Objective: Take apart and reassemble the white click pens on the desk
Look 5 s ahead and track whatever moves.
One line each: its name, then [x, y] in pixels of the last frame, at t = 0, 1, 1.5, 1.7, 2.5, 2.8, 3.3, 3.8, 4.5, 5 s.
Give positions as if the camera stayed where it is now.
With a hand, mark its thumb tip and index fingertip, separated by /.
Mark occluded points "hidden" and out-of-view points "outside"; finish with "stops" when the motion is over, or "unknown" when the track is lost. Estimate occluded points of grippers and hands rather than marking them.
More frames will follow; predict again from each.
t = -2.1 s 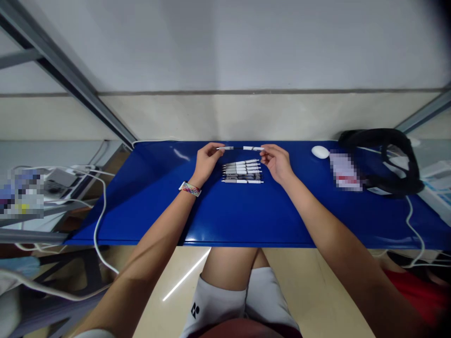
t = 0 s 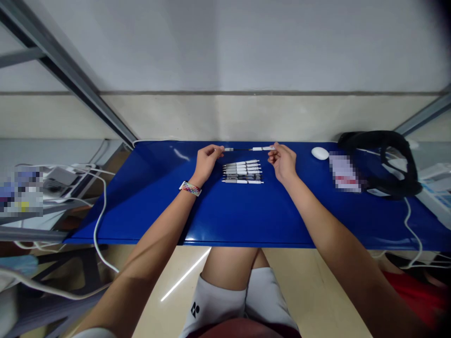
white click pen with grey grip: [252, 149] [251, 149] [244, 154] [244, 153] [243, 153] [243, 152] [243, 152] [243, 153] [242, 150] [244, 149]
left hand: [224, 146]/[223, 154] [224, 147]/[224, 152] [228, 146]/[225, 165] [232, 150]/[229, 160] [230, 152]/[231, 145] [231, 152]/[231, 143] [227, 150]/[230, 151] [230, 150]/[228, 152] [230, 149]/[227, 150] [233, 152]/[229, 149]
right hand: [274, 140]/[274, 148] [273, 140]/[273, 148] [257, 153]/[256, 152] [257, 151]/[257, 151] [258, 151]/[258, 151] [258, 151]/[258, 151] [258, 150]/[258, 151] [258, 149]/[258, 151] [260, 147]/[258, 148] [264, 147]/[259, 145]

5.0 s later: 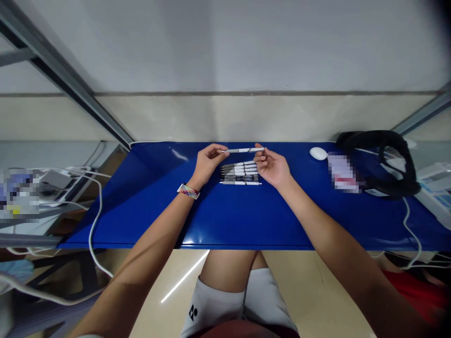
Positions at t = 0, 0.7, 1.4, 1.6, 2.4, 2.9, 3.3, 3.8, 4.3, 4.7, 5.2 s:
right hand: [262, 148]/[257, 146] [263, 145]/[258, 145] [263, 146]/[262, 144] [264, 147]/[262, 143] [265, 148]/[264, 144] [267, 148]/[264, 143] [266, 146]/[264, 145] [266, 148]/[265, 145] [266, 148]/[263, 144] [267, 150]/[265, 144] [267, 149]/[267, 146]

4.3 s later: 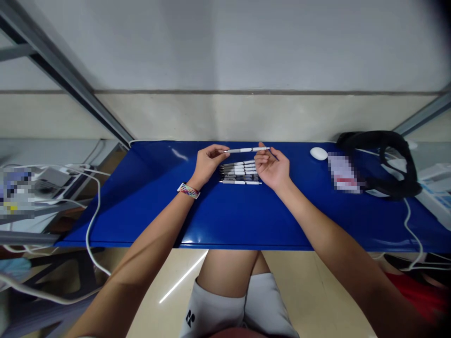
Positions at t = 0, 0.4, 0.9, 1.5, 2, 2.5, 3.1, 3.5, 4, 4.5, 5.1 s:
white click pen with grey grip: [245, 150] [244, 150] [245, 152] [246, 151] [246, 150] [245, 151] [244, 150] [244, 150] [245, 150] [242, 152] [239, 159]
left hand: [230, 155]/[228, 150] [231, 155]/[229, 151] [232, 155]/[230, 150] [232, 155]/[230, 150] [231, 155]/[229, 151] [231, 154]/[229, 150] [231, 154]/[229, 150] [230, 154]/[228, 149] [231, 154]/[229, 150] [229, 155]/[228, 152] [222, 160]/[227, 159]
right hand: [266, 147]/[263, 143] [267, 149]/[265, 143] [267, 149]/[267, 145] [268, 149]/[268, 145] [267, 150]/[267, 144] [267, 149]/[266, 144] [267, 146]/[265, 143] [265, 147]/[264, 144] [266, 144]/[264, 143] [257, 152]/[255, 149] [254, 162]/[246, 156]

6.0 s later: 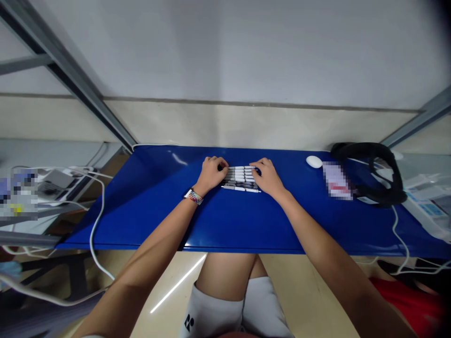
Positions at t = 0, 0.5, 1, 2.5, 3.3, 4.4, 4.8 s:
white click pen with grey grip: [241, 189] [241, 189] [241, 189] [239, 191] [238, 195] [246, 168] [245, 166]
left hand: [225, 168]/[228, 169] [230, 164]/[235, 163] [230, 165]/[236, 167] [207, 152]/[204, 145] [204, 147]/[207, 146] [216, 153]/[219, 144] [235, 164]/[237, 162]
right hand: [254, 169]/[247, 166] [252, 168]/[248, 158] [248, 172]/[243, 164] [236, 191]/[236, 194] [237, 195]/[240, 197] [246, 171]/[248, 172] [247, 166]/[251, 167]

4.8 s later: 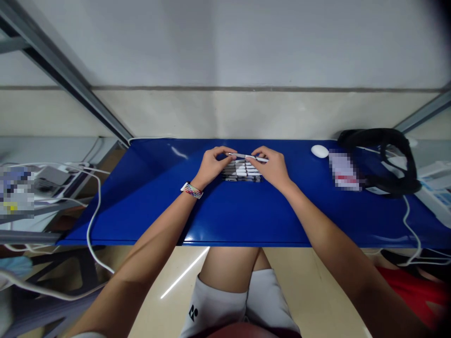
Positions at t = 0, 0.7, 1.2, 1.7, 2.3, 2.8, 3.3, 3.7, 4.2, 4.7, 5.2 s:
white click pen with grey grip: [246, 157] [243, 152] [242, 151] [241, 150] [242, 150] [244, 147] [247, 147] stops
left hand: [236, 156]/[237, 154] [228, 148]/[230, 159] [226, 143]/[227, 159] [222, 141]/[224, 156] [232, 150]/[230, 154] [227, 149]/[226, 147] [225, 147]/[226, 146] [223, 145]/[224, 150] [223, 143]/[223, 155] stops
right hand: [249, 157]/[252, 158] [257, 149]/[258, 149] [257, 152]/[257, 148] [257, 151]/[258, 148] [258, 150]/[259, 146] [264, 146]/[264, 143] [267, 146]/[267, 144] stops

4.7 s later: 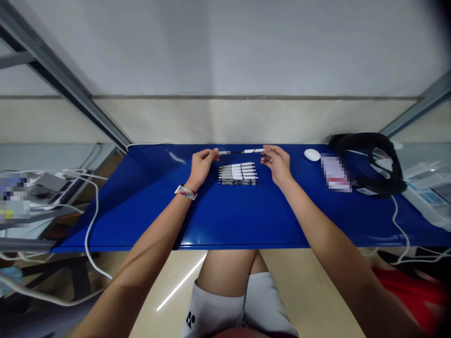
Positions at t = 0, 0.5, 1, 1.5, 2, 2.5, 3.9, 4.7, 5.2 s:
left hand: [219, 148]/[219, 160] [218, 147]/[219, 160] [219, 147]/[219, 161] [221, 148]/[221, 162] [227, 155]/[224, 158] [227, 157]/[226, 147] [229, 159]/[228, 158] [229, 157]/[226, 152] [229, 157]/[227, 153]
right hand: [264, 150]/[264, 147] [263, 151]/[265, 148] [263, 151]/[264, 149] [259, 152]/[260, 150] [254, 155]/[254, 153] [253, 155]/[254, 153] [255, 155]/[255, 153] [260, 147]/[252, 149] [262, 147]/[255, 146]

